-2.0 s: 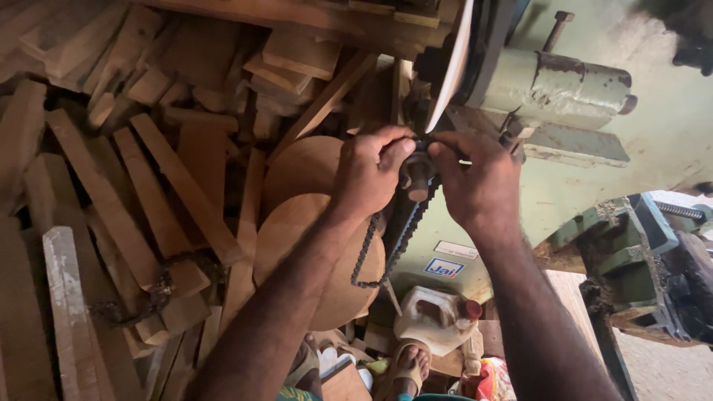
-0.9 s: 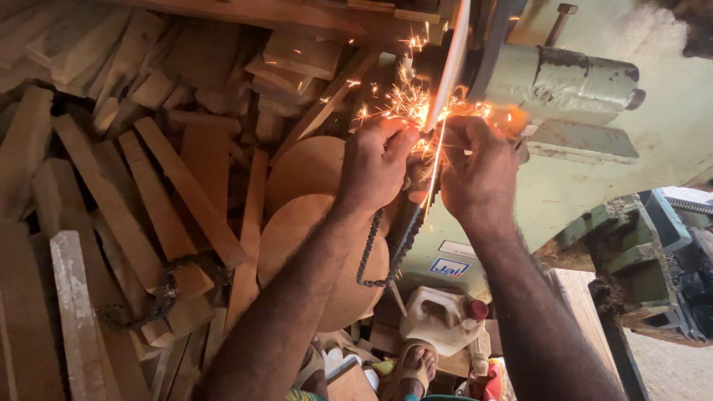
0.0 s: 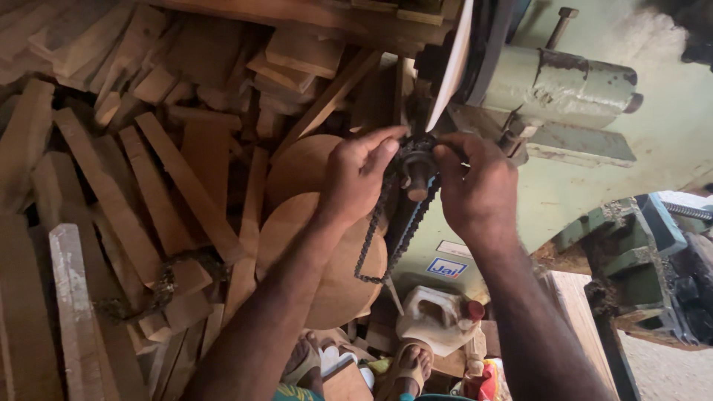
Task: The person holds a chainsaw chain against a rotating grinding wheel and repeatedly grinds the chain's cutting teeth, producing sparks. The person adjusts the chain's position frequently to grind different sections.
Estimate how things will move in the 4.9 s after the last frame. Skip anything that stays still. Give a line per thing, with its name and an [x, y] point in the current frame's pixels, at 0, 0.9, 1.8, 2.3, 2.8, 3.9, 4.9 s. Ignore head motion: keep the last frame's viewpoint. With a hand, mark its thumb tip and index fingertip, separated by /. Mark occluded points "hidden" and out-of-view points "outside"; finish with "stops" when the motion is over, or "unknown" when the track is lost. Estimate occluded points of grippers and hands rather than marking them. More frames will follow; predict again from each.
left hand: [398, 144]/[405, 130] [413, 138]/[413, 128] [416, 138]/[417, 128] [407, 149]/[407, 135] [414, 140]/[415, 131] [418, 132]/[410, 130] [404, 143]/[409, 130]

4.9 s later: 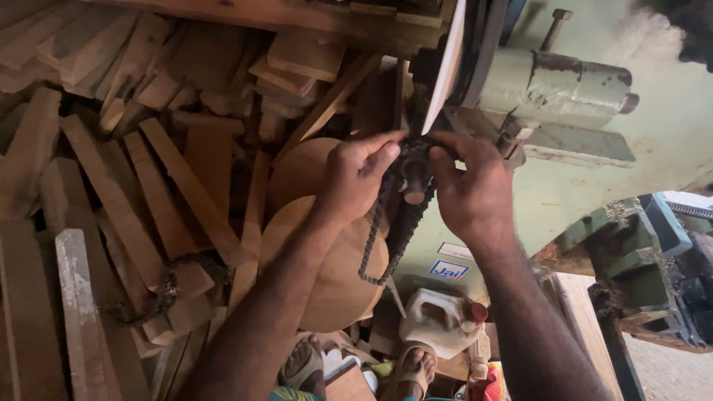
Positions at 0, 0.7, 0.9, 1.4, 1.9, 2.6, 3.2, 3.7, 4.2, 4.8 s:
left hand: [398, 147]/[403, 133] [406, 144]/[409, 138] [410, 140]/[412, 131] [413, 139]/[415, 130] [413, 137]/[415, 132] [401, 151]/[401, 139] [413, 141]/[413, 130] [415, 139]/[414, 130] [414, 139]/[403, 145] [396, 156]/[399, 140]

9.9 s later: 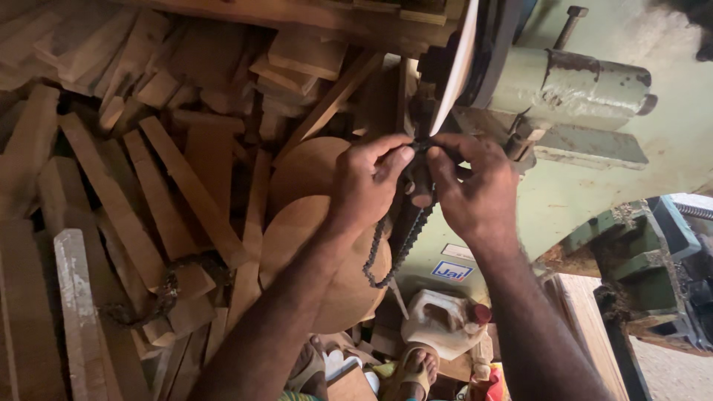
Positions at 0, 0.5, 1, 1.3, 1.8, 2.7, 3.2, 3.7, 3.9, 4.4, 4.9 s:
left hand: [410, 151]/[411, 142] [416, 140]/[418, 132] [419, 139]/[418, 132] [419, 138]/[419, 130] [410, 150]/[412, 135] [422, 140]/[422, 132] [422, 137]/[423, 132] [423, 138]/[423, 133] [420, 143]/[421, 137] [408, 151]/[410, 141] [412, 142]/[415, 132]
right hand: [436, 154]/[442, 139] [441, 147]/[447, 138] [445, 142]/[447, 136] [445, 142]/[448, 137] [445, 150]/[451, 134] [444, 144]/[451, 140] [448, 141]/[452, 137] [451, 139]/[456, 132] [446, 147]/[452, 139] [442, 152]/[446, 139] [442, 146]/[448, 135]

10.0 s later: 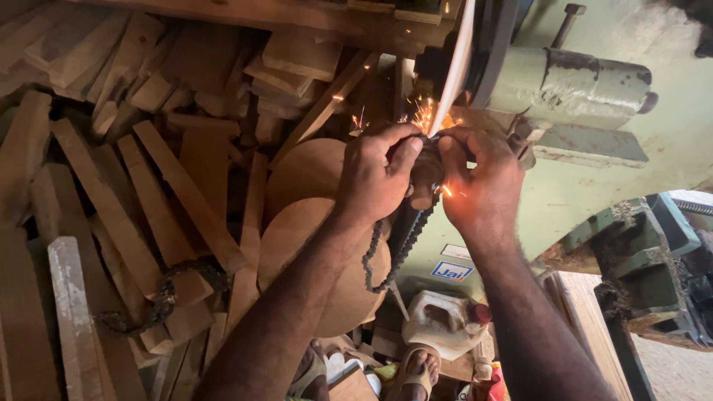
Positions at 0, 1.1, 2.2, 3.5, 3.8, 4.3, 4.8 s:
left hand: [419, 139]/[421, 130] [406, 162]/[406, 142] [416, 141]/[419, 132] [409, 153]/[411, 137] [404, 155]/[405, 143] [414, 143]/[417, 135] [415, 138]/[416, 126]

